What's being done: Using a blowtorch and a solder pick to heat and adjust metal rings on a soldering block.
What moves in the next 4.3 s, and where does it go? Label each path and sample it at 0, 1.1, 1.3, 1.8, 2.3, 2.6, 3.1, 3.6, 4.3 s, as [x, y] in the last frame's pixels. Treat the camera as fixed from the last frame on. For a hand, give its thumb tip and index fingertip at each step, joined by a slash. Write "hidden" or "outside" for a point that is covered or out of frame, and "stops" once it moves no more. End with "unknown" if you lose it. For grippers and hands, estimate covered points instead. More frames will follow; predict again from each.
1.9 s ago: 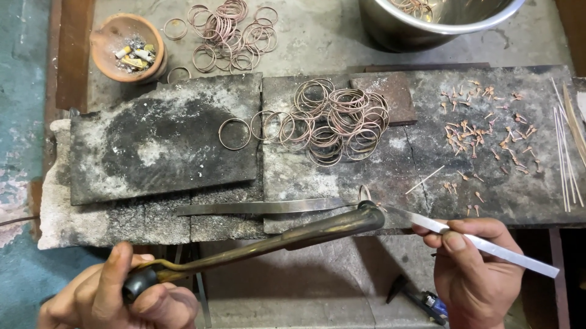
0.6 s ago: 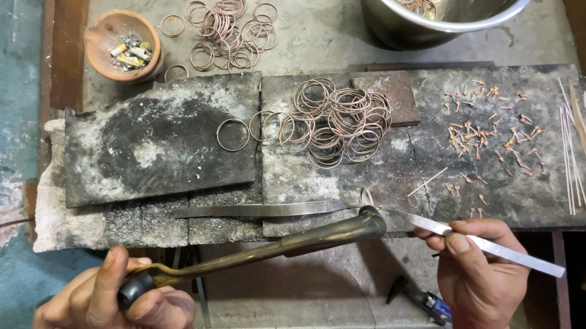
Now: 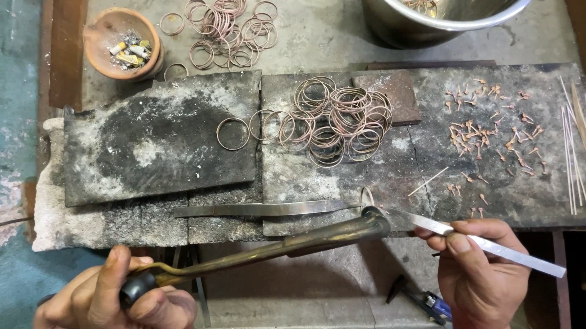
brass blowtorch: [261, 250] [262, 253] [261, 254] [260, 254] [258, 256] [258, 256] [258, 257] [236, 245] [230, 233]
left hand: [141, 297]/[117, 247] [142, 299]/[115, 247] [139, 300]/[115, 248] [135, 300]/[114, 251] [131, 299]/[110, 254] [132, 301]/[111, 254] [171, 290]/[146, 281] [164, 305]/[119, 295] [121, 304]/[80, 261]

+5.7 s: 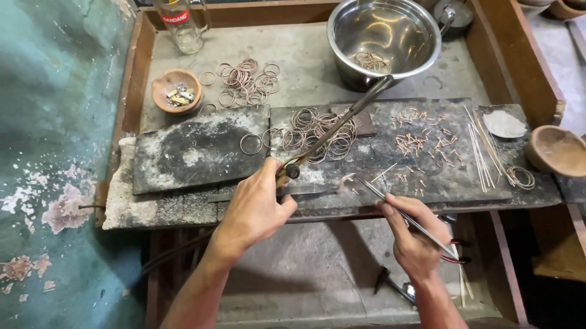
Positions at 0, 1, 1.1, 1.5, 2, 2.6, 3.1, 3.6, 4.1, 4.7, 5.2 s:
brass blowtorch: [330, 133] [332, 139] [332, 139] [333, 138] [333, 139] [322, 131] [215, 170] [256, 201] [268, 215] [268, 212] [268, 211]
steel tweezers: [407, 218] [391, 245] [399, 232] [405, 218] [406, 215] [440, 220] [445, 210] [421, 216] [417, 219] stops
left hand: [287, 197]/[283, 179] [288, 197]/[282, 181] [289, 197]/[284, 181] [289, 196]/[284, 181] [289, 196]/[284, 182] [300, 192]/[274, 182] [184, 227]/[168, 215] [193, 225]/[173, 196] [184, 237]/[170, 203] [195, 234]/[172, 200] [193, 233]/[174, 198]
right hand: [386, 205]/[389, 198] [383, 236]/[388, 229] [387, 223]/[384, 215] [388, 207]/[383, 204] [387, 204]/[383, 204] [424, 204]/[426, 195] [428, 191]/[423, 191] [406, 215]/[412, 207] [403, 216]/[409, 212] stops

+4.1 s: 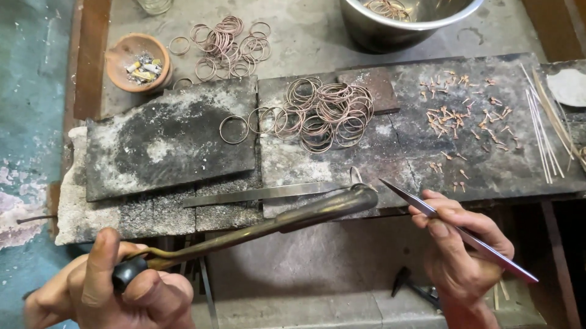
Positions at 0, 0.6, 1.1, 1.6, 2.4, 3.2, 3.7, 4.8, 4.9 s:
brass blowtorch: [252, 232] [250, 231] [251, 228] [251, 228] [215, 193] [207, 196] [212, 194] [218, 205] [223, 206]
steel tweezers: [456, 229] [455, 229] [454, 231] [455, 231] [494, 231] [466, 250] [464, 223] [448, 249] [454, 241]
left hand: [127, 277]/[106, 228] [137, 276]/[105, 226] [134, 276]/[109, 222] [135, 271]/[108, 221] [112, 264]/[76, 224] [109, 260]/[75, 219] [107, 257]/[78, 214] [112, 260]/[86, 212] [119, 259]/[94, 212]
right hand: [434, 224]/[444, 219] [434, 226]/[445, 216] [431, 229]/[442, 217] [432, 228]/[442, 218] [465, 203]/[472, 198] [426, 234]/[431, 224] [422, 220]/[423, 209] [429, 235]/[428, 223] [432, 224]/[431, 221]

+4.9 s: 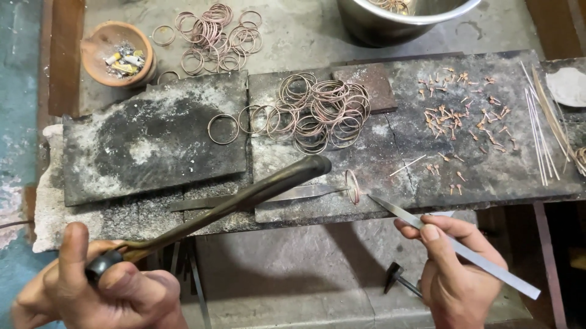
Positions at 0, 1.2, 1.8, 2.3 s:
brass blowtorch: [215, 213] [257, 235] [261, 239] [261, 238]
steel tweezers: [451, 244] [456, 224] [457, 217] [457, 216]
left hand: [102, 276]/[73, 224] [128, 281]/[98, 230] stops
right hand: [429, 227]/[428, 223] [438, 225]/[443, 211] [438, 220]/[442, 204] [437, 219]/[441, 202]

